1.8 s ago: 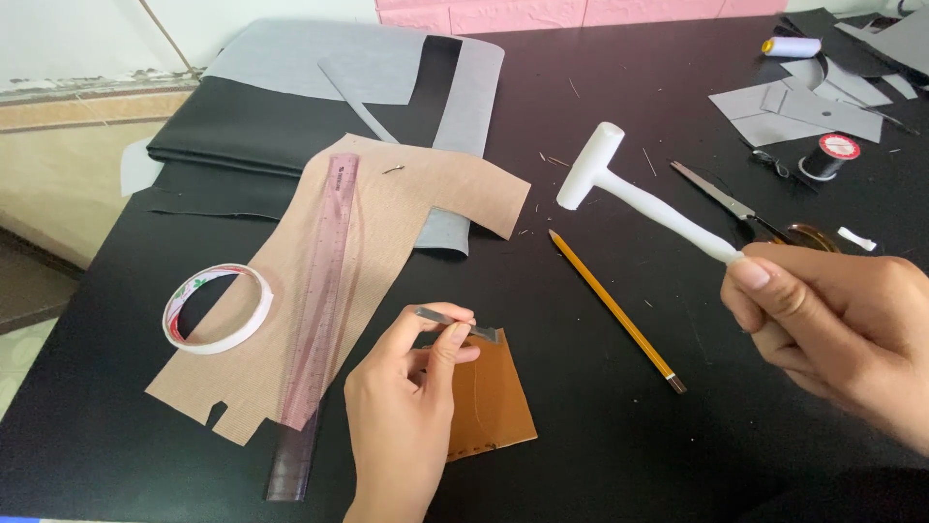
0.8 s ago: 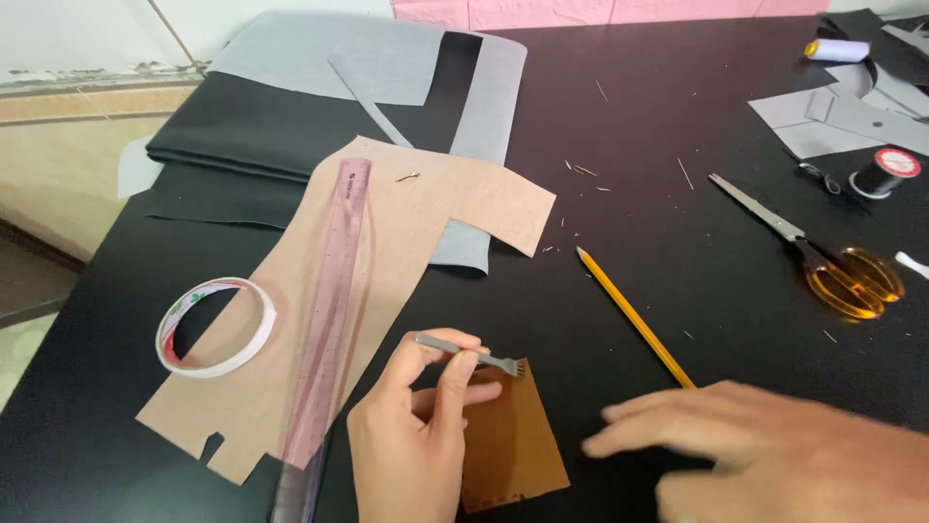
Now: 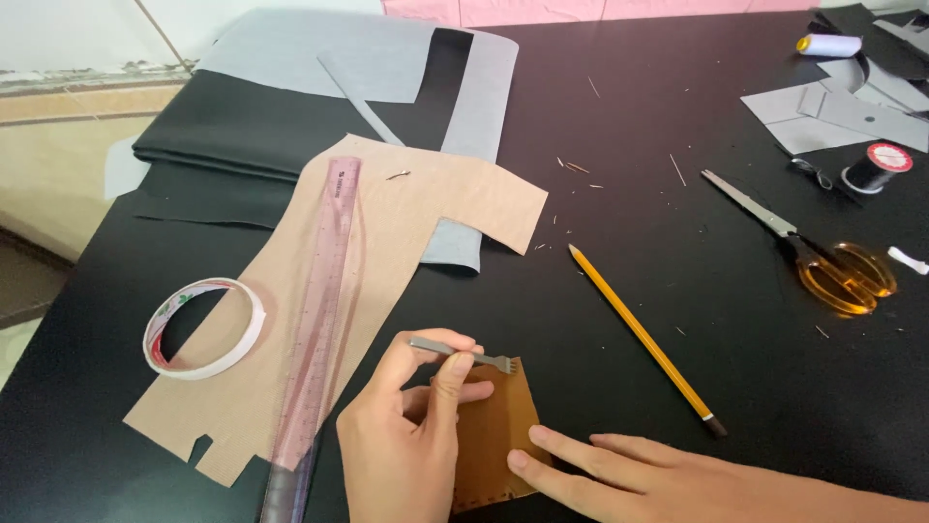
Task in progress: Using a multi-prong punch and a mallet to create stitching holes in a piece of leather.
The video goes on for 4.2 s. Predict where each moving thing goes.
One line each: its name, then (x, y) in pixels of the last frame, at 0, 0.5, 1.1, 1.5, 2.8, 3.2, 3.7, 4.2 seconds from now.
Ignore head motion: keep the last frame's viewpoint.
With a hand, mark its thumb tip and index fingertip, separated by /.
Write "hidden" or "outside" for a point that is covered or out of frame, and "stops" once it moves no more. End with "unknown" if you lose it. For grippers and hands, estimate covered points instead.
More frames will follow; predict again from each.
white plastic mallet: hidden hidden hidden hidden outside (628, 282) (670, 226) (735, 205)
metal multi-prong punch: (462, 353) (463, 355) (474, 362) (479, 368) (513, 339) (511, 348) (527, 349) (526, 346)
left hand: (463, 347)/(472, 352) (465, 347)/(473, 355) (472, 354)/(487, 360) (475, 364)/(487, 368) (511, 346)/(492, 368) (517, 355)/(507, 362) (527, 347)/(524, 367) (522, 349)/(532, 358)
right hand: outside outside outside outside/(516, 484) (665, 509)/(584, 468) (765, 341)/(827, 427) (773, 344)/(794, 400) (834, 336)/(834, 400)

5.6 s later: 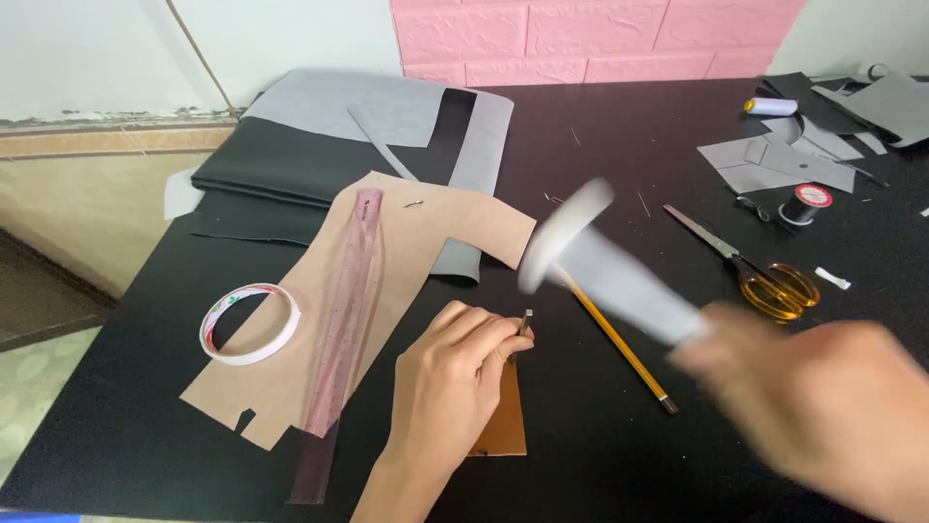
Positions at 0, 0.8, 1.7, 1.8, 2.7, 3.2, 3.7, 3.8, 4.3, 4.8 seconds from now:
white plastic mallet: (617, 283) (573, 338) hidden hidden hidden hidden hidden hidden hidden hidden
metal multi-prong punch: (521, 331) hidden (473, 311) (461, 307) (437, 354) (437, 358) (449, 359) (459, 363) (475, 374) (474, 377)
small brown leather piece: (496, 413) (496, 413) (496, 413) (496, 413) (483, 396) (497, 397) stops
left hand: (521, 336)/(521, 337) (517, 333)/(512, 340) (477, 316)/(479, 326) (461, 304)/(470, 315) (434, 349)/(450, 349) (440, 353)/(453, 355) (463, 363)/(468, 357) (470, 367)/(477, 360) (484, 377)/(491, 369) (485, 380)/(491, 372)
right hand: (706, 363)/(705, 345) (673, 394)/(683, 389) (565, 490)/(556, 474) (563, 503)/(606, 485) (591, 504)/(604, 488) (600, 500)/(615, 484) (595, 506)/(615, 493) (599, 509)/(617, 496) (599, 503)/(621, 495) (601, 506)/(624, 495)

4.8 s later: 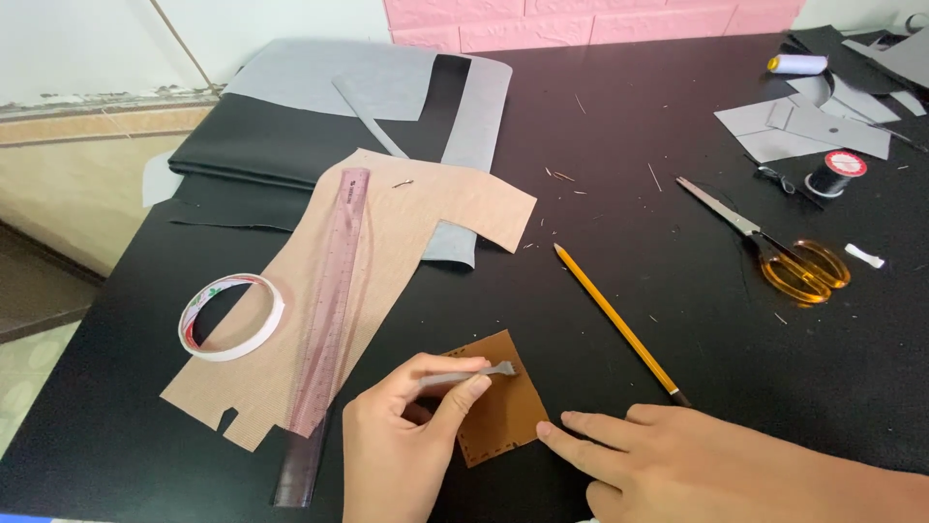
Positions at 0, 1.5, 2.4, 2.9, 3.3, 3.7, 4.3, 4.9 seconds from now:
white plastic mallet: hidden (579, 253) (592, 274) (588, 276) (583, 283) (582, 284) (563, 269) (633, 233)
metal multi-prong punch: (467, 375) (391, 351) (386, 380) (385, 393) (391, 396) (391, 398) (397, 360) (426, 333)
small brown leather piece: (493, 398) (537, 418) (566, 441) (565, 443) (566, 444) (562, 443) (547, 419) (485, 417)
left hand: (479, 378)/(486, 369) (519, 361)/(447, 399) (529, 384)/(436, 447) (537, 397)/(437, 464) (541, 395)/(437, 470) (538, 388)/(433, 474) (506, 363)/(464, 426) (472, 335)/(466, 338)
right hand: (606, 509)/(632, 496) (575, 362)/(544, 361) (594, 397)/(604, 420) (596, 397)/(611, 411) (591, 388)/(606, 406) (591, 390)/(605, 405) (579, 341)/(582, 361) (626, 296)/(702, 339)

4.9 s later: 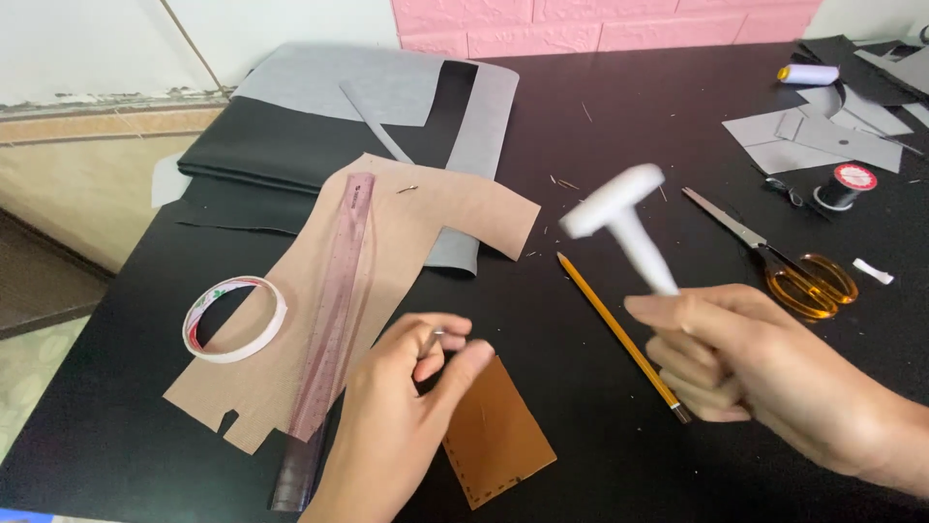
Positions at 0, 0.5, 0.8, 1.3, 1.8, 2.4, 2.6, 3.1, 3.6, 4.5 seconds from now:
metal multi-prong punch: (430, 343) (341, 380) (414, 392) (450, 414) (456, 409) (454, 404) (458, 400) (477, 388) (488, 351) (517, 362)
left hand: (475, 347)/(470, 348) (312, 363)/(383, 369) (412, 377)/(459, 394) (475, 405)/(487, 365) (481, 407)/(479, 386) (475, 400)/(481, 392) (479, 393)/(485, 392) (493, 389)/(493, 387) (501, 361)/(498, 382) (506, 393)/(508, 381)
right hand: (632, 311)/(709, 357) outside/(517, 441) outside/(505, 478) outside/(517, 522) outside/(514, 520) outside outside outside outside/(503, 490) outside/(515, 455)

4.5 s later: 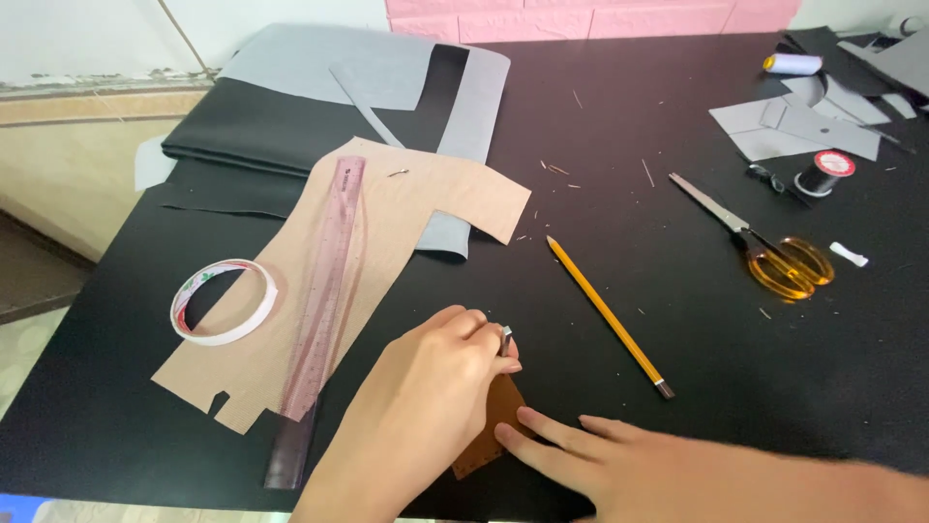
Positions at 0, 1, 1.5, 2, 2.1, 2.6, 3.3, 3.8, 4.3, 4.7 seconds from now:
white plastic mallet: hidden (496, 290) (500, 291) (511, 265) (537, 247) (554, 285) (590, 266) (568, 288) (646, 188) (669, 153)
metal multi-prong punch: (504, 343) (500, 346) (490, 351) (509, 341) (510, 343) (521, 335) (524, 340) (523, 340) (516, 338) (509, 336)
left hand: (493, 374)/(495, 362) (464, 378)/(498, 357) (507, 364)/(513, 343) (506, 344)/(518, 335) (507, 348)/(517, 336) (518, 345)/(530, 323) (517, 347)/(533, 332) (517, 344)/(535, 333) (513, 343)/(528, 329) (506, 339)/(524, 330)
right hand: outside/(502, 434) (486, 327)/(489, 333) (493, 328)/(501, 340) (524, 273)/(502, 297) (559, 252)/(537, 300) (560, 295)/(568, 335) (606, 296)/(580, 297) (577, 320)/(585, 337) (643, 231)/(666, 262) (673, 188)/(722, 263)

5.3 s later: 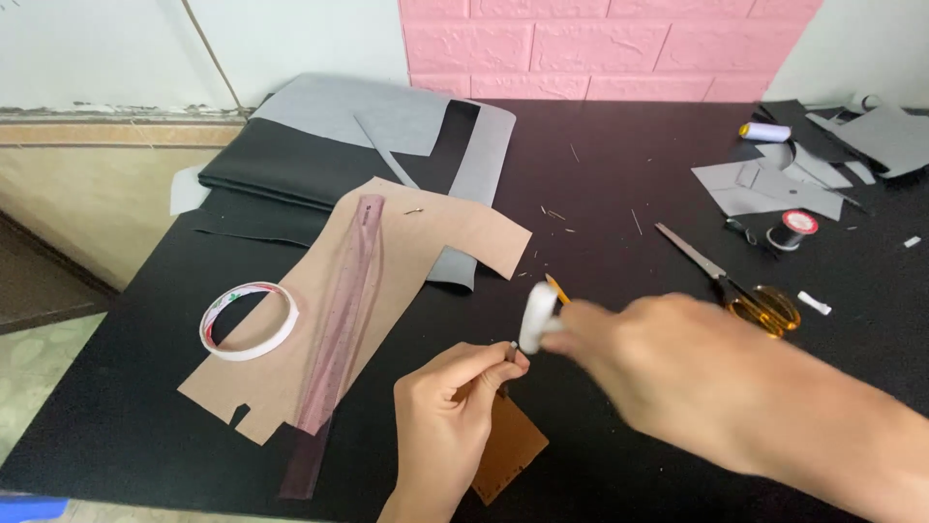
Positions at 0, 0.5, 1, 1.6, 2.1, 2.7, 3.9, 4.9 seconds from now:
white plastic mallet: (549, 323) (614, 193) (539, 315) (596, 262) (574, 279) (605, 225) (580, 341) (585, 337)
small brown leather piece: (507, 443) (507, 443) (507, 443) (507, 443) (507, 443) (507, 443) (507, 443) (519, 429)
left hand: (511, 360)/(526, 364) (509, 357)/(522, 346) (508, 360)/(526, 356) (509, 361)/(524, 359) (506, 361)/(518, 358) (510, 362)/(522, 363) (500, 358)/(514, 361) (503, 358)/(506, 351)
right hand: (565, 358)/(576, 345) (619, 233)/(596, 233) (571, 343)/(561, 335) (601, 296)/(625, 323) (579, 291)/(566, 322) (605, 243)/(620, 301) (602, 376)/(596, 362) (588, 355)/(603, 361)

